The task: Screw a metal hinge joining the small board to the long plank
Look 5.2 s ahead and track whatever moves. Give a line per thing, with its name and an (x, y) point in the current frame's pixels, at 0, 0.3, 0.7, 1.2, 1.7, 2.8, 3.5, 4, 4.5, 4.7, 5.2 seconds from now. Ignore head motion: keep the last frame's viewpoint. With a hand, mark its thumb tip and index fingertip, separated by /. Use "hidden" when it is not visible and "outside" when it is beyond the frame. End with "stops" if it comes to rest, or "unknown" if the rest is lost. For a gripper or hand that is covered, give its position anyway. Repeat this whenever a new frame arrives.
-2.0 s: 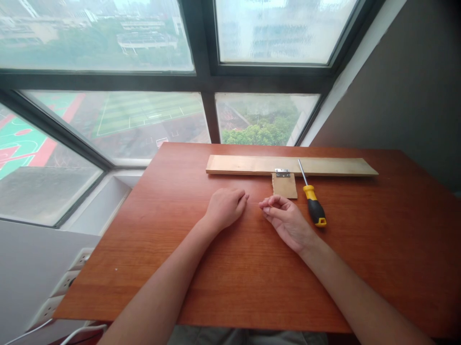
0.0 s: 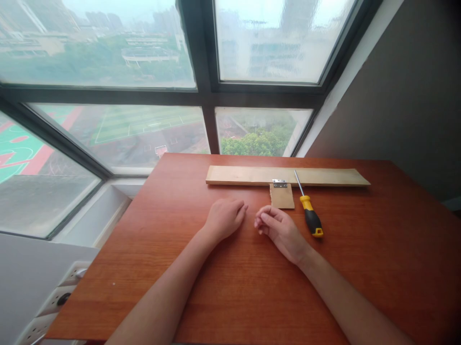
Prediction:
right hand: (262, 218)/(262, 218) (255, 226)/(257, 217) (258, 226)/(259, 215) (264, 213)/(262, 221) (263, 219)/(260, 218) stops

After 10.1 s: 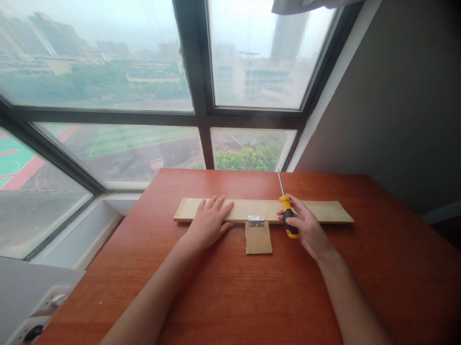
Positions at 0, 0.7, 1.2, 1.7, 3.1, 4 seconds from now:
yellow and black screwdriver: (287, 210) (293, 217) (264, 203) (282, 210) (285, 209) (279, 209)
wooden plank with hinged small board: (259, 213) (248, 213) stops
left hand: (231, 222)/(233, 204) (217, 222)/(231, 208) (233, 217)/(238, 219) (229, 215)/(237, 214) (242, 231)/(236, 238) (243, 232)/(243, 233)
right hand: (287, 217)/(287, 198) (312, 202)/(307, 195) (278, 197)/(283, 186) (298, 203)/(302, 193) (301, 205)/(308, 193) (293, 207)/(301, 193)

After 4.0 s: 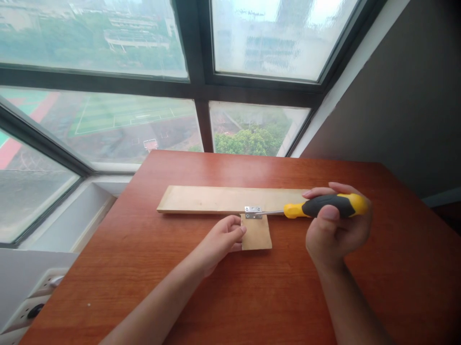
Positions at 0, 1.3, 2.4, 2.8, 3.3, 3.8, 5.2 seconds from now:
yellow and black screwdriver: (307, 208) (320, 207) (307, 199) (288, 194) (283, 198) (289, 192) (286, 195)
right hand: (326, 206)/(335, 188) (346, 205)/(350, 187) (325, 196)/(336, 167) (299, 184)/(284, 165) (285, 185)/(273, 158) (287, 174)/(284, 161) (288, 173)/(278, 169)

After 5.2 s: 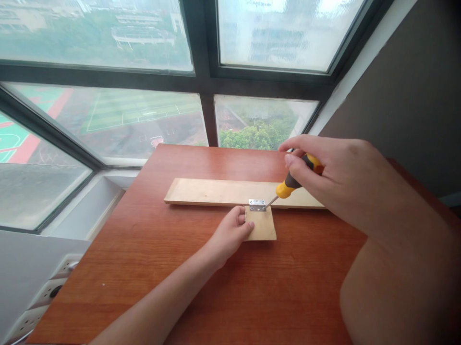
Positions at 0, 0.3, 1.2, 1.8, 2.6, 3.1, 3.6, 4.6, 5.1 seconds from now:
right hand: (292, 162)/(282, 159) (288, 166)/(284, 153) (296, 164)/(285, 162) (290, 171)/(285, 159) (289, 167)/(283, 152) (290, 167)/(283, 160) (295, 172)/(282, 160) (291, 174)/(285, 159) (293, 175)/(291, 167)

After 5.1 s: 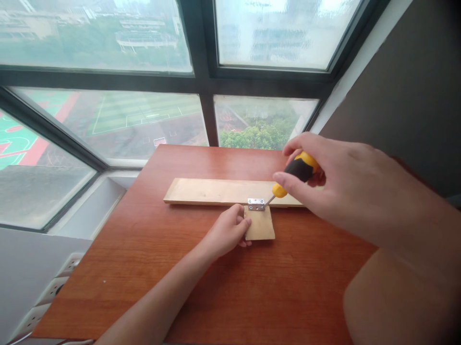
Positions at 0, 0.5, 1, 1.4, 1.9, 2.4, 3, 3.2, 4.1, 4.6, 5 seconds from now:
yellow and black screwdriver: (287, 181) (288, 179) (288, 180) (290, 182) (288, 181) (286, 182) (285, 177) (279, 180) (276, 185) (272, 190) (266, 178)
right hand: (288, 171)/(286, 163) (289, 161)/(293, 163) (294, 162)/(285, 150) (288, 160)/(285, 151) (293, 166)/(278, 144) (286, 176)/(273, 143) (298, 169)/(280, 140) (293, 172)/(271, 149) (284, 178)/(265, 167) (275, 189)/(260, 181) (270, 171)/(257, 160)

